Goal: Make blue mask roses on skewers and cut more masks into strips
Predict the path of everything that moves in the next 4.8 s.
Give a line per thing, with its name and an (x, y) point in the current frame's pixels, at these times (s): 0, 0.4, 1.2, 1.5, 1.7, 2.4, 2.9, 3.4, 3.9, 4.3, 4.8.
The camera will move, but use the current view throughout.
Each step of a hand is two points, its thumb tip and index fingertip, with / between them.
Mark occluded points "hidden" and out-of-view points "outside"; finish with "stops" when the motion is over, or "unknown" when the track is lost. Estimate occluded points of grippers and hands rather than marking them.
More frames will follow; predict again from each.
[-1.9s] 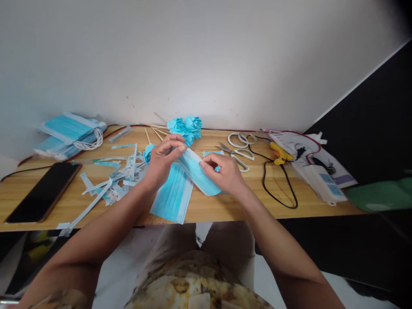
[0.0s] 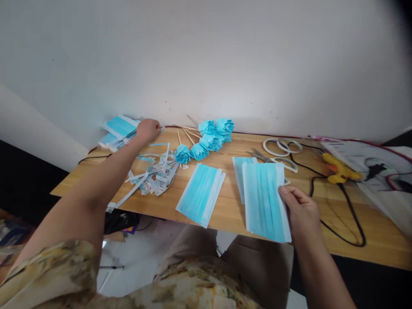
blue face mask without loops: (266, 201) (264, 199) (278, 185) (263, 173) (256, 180) (257, 180) (256, 185) stops
blue face mask without loops: (200, 194) (200, 194) (200, 194) (200, 194) (200, 194) (200, 194) (200, 194) (199, 194) (215, 179) (228, 165) (216, 148)
left hand: (159, 130)/(159, 131) (160, 133)/(160, 134) (193, 140)/(190, 146) (233, 197)/(233, 197) (233, 199)/(234, 200) (238, 200)/(241, 196) (235, 173)/(237, 172) (223, 158)/(224, 160) (230, 154)/(228, 145) (236, 169)/(230, 162) (227, 150)/(220, 148)
right hand: (275, 188)/(278, 194) (275, 189)/(279, 195) (287, 171)/(283, 178) (273, 161)/(269, 157) (262, 168)/(259, 160) (268, 170)/(260, 163) (260, 172)/(255, 170) (209, 176)/(217, 173) (229, 155)/(227, 158) (243, 142)/(241, 145) (274, 162)/(277, 157)

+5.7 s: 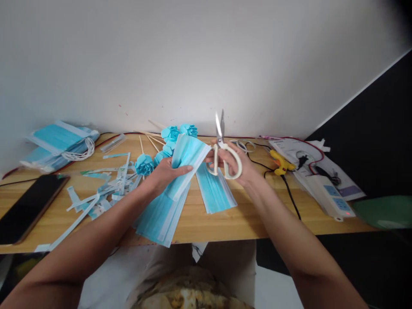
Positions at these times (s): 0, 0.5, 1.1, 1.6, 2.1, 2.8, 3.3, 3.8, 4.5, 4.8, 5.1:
blue face mask without loops: (185, 166) (187, 173) (188, 171) (177, 160) (181, 164) (182, 163) (184, 157) (176, 161) (189, 169) (186, 177) (191, 176)
white-handled scissors: (223, 150) (217, 160) (215, 158) (211, 167) (210, 170) (211, 170) (215, 169) (228, 170) (245, 171) stops
left hand: (196, 167)/(190, 166) (199, 176)/(195, 176) (198, 174)/(190, 175) (190, 160)/(180, 160) (192, 167)/(180, 168) (192, 165)/(180, 167) (188, 161)/(177, 165) (190, 159)/(179, 159) (181, 152)/(170, 130) (187, 158)/(187, 156) (191, 160)/(189, 160)
right hand: (215, 147)/(209, 144) (203, 166)/(205, 155) (204, 161)/(204, 154) (202, 177)/(200, 169) (200, 179)/(200, 175) (200, 179)/(199, 174) (211, 182)/(203, 166) unknown

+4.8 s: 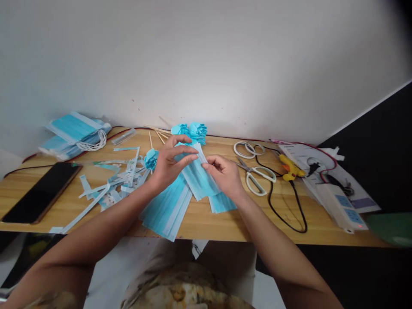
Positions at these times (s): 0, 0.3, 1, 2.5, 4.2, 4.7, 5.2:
blue face mask without loops: (198, 173) (203, 173) (203, 178) (205, 181) (209, 167) stops
thin white nose wire: hidden hidden hidden (198, 156) (128, 133) hidden hidden
left hand: (198, 155)/(197, 153) (202, 158)/(199, 158) (202, 158)/(196, 160) (198, 155)/(191, 160) (123, 140)/(122, 141) (98, 138)/(99, 139) (122, 136)/(120, 135)
right hand: (202, 165)/(200, 165) (205, 163)/(202, 165) (204, 164)/(202, 166) (203, 166)/(203, 170) (216, 154)/(213, 157) stops

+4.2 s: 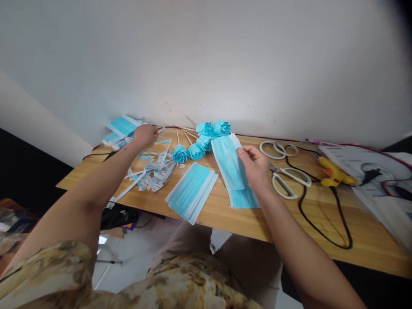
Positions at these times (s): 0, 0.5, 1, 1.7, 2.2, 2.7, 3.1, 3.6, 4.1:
blue face mask without loops: (230, 162) (230, 162) (231, 162) (231, 162) (233, 160) (232, 160) (237, 156) (234, 159) (231, 165)
left hand: (157, 136)/(156, 137) (139, 133)/(140, 134) (156, 133)/(154, 132) (161, 138)/(163, 137) unknown
right hand: (238, 149)/(236, 153) (238, 150)/(236, 153) (239, 149)/(237, 151) (239, 148)/(239, 152) (241, 147)/(240, 150) (241, 147)/(241, 150) (249, 143)/(247, 148) (253, 148)/(250, 151) (266, 143)/(257, 151)

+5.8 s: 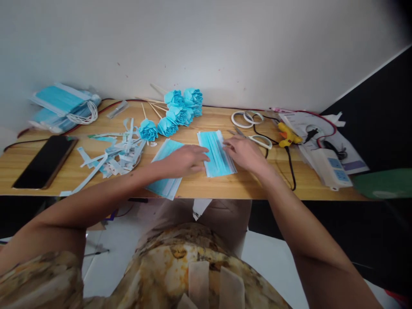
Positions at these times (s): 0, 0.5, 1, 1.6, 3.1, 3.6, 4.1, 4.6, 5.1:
blue face mask without loops: (166, 168) (166, 168) (166, 168) (166, 168) (170, 161) (184, 132) stops
left hand: (201, 166)/(207, 163) (172, 135)/(176, 131) (86, 127)/(76, 113) (67, 156)/(37, 140) (157, 127)/(161, 112) (203, 133)/(204, 120) (199, 138)/(192, 139) stops
right hand: (225, 147)/(222, 148) (179, 153)/(187, 149) (188, 150)/(192, 149) (188, 151)/(192, 150) (191, 145)/(195, 141) (205, 130)/(215, 113) (204, 130)/(213, 113) stops

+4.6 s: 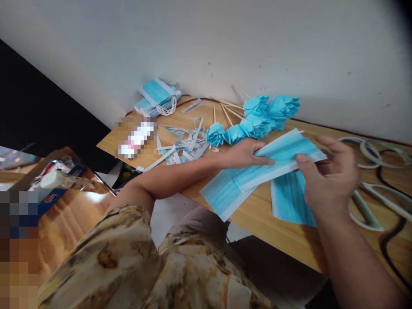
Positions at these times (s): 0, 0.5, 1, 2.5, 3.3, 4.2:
blue face mask without loops: (279, 160) (279, 159) (280, 156) (282, 149) (272, 143) (272, 143)
white-handled scissors: (370, 197) (370, 197) (370, 197) (370, 197) (370, 197) (389, 181)
left hand: (280, 164)/(265, 161) (279, 165)/(265, 161) (284, 163)/(265, 158) (274, 140)/(263, 149) (281, 151)/(270, 144) (284, 151)/(266, 146)
right hand: (291, 157)/(313, 138) (293, 156)/(311, 137) (286, 158)/(294, 155) (312, 148)/(295, 158) (300, 151)/(288, 158) (367, 184)/(384, 162)

